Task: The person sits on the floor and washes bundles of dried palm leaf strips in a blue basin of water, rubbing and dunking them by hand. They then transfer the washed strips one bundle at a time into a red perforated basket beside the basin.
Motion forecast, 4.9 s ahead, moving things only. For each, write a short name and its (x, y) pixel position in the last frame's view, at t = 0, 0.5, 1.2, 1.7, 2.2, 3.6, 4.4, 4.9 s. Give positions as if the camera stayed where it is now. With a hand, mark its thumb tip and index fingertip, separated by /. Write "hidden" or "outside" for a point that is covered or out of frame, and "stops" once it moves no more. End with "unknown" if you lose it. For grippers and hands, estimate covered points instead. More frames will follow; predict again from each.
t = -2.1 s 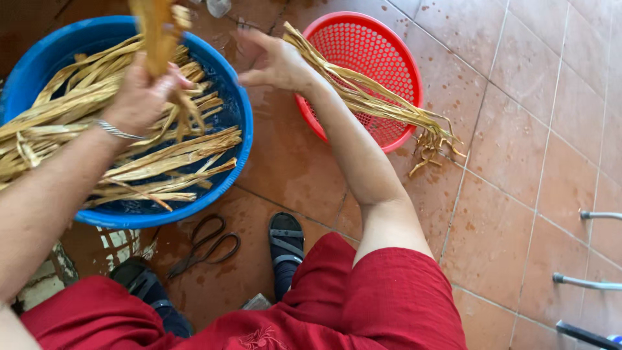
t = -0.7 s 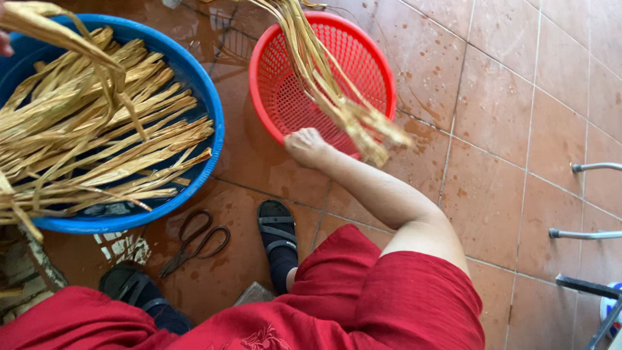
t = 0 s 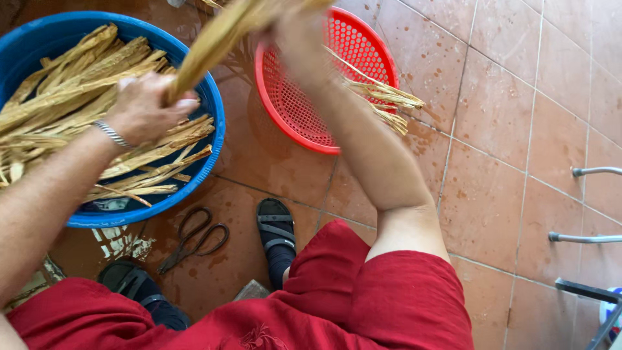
bundle of palm leaf strips: (222, 37) (261, 66) (344, 79) (321, 64) stops
bundle of palm leaf strips: hidden hidden hidden hidden hidden (200, 46) (226, 104) (252, 97)
left hand: (190, 104)/(181, 104) (136, 103)/(123, 94) (148, 91)/(150, 64) (112, 160)/(109, 158) (144, 136)/(140, 136) (189, 60)/(185, 70) (132, 161)/(128, 162) (112, 189)/(105, 197)

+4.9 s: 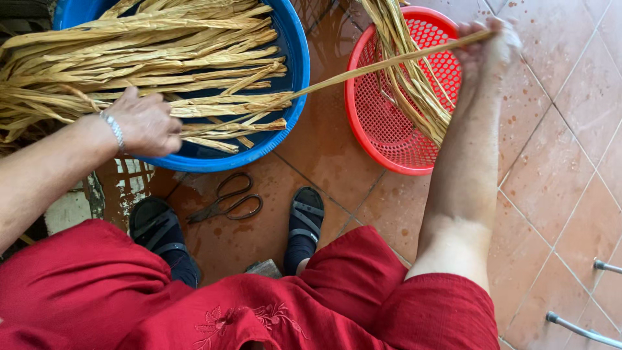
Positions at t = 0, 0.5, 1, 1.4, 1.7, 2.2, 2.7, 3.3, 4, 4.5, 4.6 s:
bundle of palm leaf strips: (326, 84) (317, 65) (298, 19) (310, 20) (313, 22) (324, 54) (334, 80) (330, 102) (338, 100) (318, 77) (319, 78)
left hand: (170, 133)/(160, 137) (224, 94)/(220, 93) (281, 33)/(284, 49) (303, 17)/(302, 43) (298, 28)/(295, 49) (294, 77)/(285, 80) (247, 105)/(241, 110) (177, 139)/(175, 131) (237, 90)/(238, 89) (292, 25)/(291, 19) (297, 22)/(293, 17)
right hand: (501, 15)/(490, 15) outside/(407, 2) outside outside outside outside (502, 22)/(493, 19) (510, 22)/(501, 24) outside outside outside

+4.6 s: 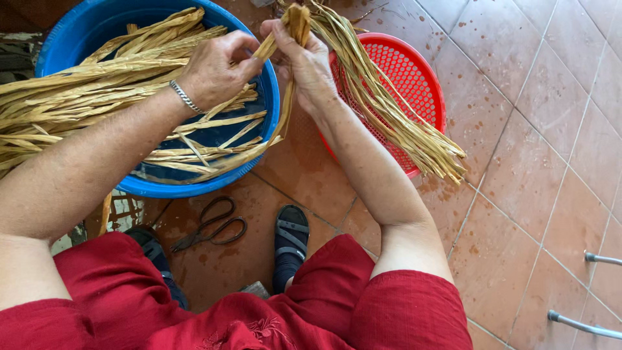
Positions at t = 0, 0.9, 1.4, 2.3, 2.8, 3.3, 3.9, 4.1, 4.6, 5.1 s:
bundle of palm leaf strips: (286, 102) (289, 90) (301, 115) (314, 145) (283, 102) (290, 97) (305, 113) (307, 123) (300, 131) (297, 125)
left hand: (260, 56)/(257, 52) (234, 113)/(226, 120) (168, 157)/(159, 161) (240, 106)/(240, 108) (275, 37)/(277, 52) (265, 67)/(262, 78) (198, 147)/(193, 147) (169, 162)/(169, 160) (220, 108)/(221, 105) (260, 78)/(264, 76)
right hand: (279, 24)/(268, 24) outside/(401, 6) (451, 46)/(443, 45) (337, 43)/(339, 49) (287, 30)/(270, 23) outside/(331, 2) (441, 41)/(432, 37) (392, 33)/(388, 38) (330, 29)/(316, 50) (287, 42)/(289, 48)

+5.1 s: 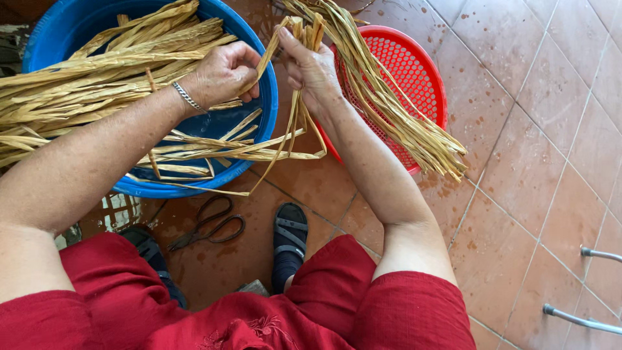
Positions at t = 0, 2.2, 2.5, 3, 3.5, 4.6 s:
bundle of palm leaf strips: (295, 122) hidden (334, 148) (300, 127) (273, 110) (275, 118)
left hand: (257, 72)/(261, 69) (181, 119)/(187, 125) (242, 130)/(234, 128) (236, 52)/(234, 45) (223, 37)/(234, 48) (239, 23)/(239, 21)

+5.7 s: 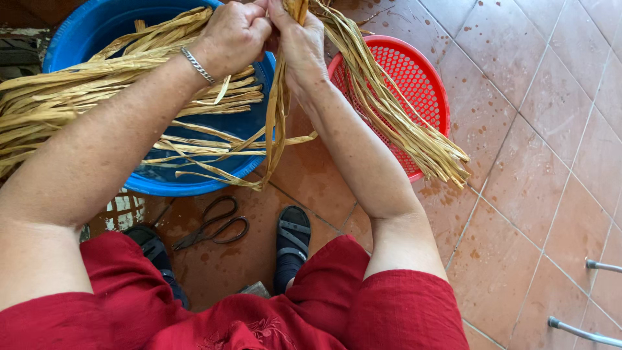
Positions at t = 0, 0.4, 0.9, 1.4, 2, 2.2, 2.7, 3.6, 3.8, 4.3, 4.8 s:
bundle of palm leaf strips: (276, 112) (280, 110) (320, 107) (331, 118) (304, 128) (309, 139) (293, 125) (331, 105) (334, 107) (342, 133) (326, 139)
left hand: (267, 20)/(274, 33) (259, 42)/(258, 57) (247, 114)/(239, 118) (188, 170)/(187, 172) (238, 108)/(230, 103) (243, 91)/(245, 95) (282, 46)/(281, 63) (235, 123)/(229, 127) (213, 149)/(207, 150) (214, 114)/(215, 115) (247, 76)/(246, 78)
right hand: outside/(269, 9) outside/(285, 1) (418, 1)/(407, 8) (448, 38)/(436, 41) (337, 29)/(328, 37) (311, 41)/(312, 52) (289, 35)/(285, 41) (416, 6)/(413, 16) (441, 19)/(435, 23) (444, 9)/(443, 27) (325, 46)/(329, 40)

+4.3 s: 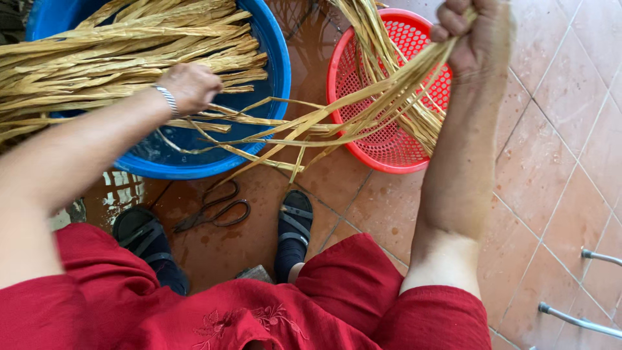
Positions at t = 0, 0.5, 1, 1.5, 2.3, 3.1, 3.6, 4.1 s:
bundle of palm leaf strips: (350, 115) (335, 121) (309, 96) (317, 77) hidden (117, 49) (196, 68) (179, 103)
left hand: (213, 89)/(215, 90) (249, 48)/(248, 50) outside/(308, 21) (264, 48)/(256, 64) (246, 115)/(241, 6) (155, 40)/(165, 33) (140, 99)/(141, 82) (151, 123)/(170, 113)
right hand: outside (338, 16)/(343, 10) outside outside unknown

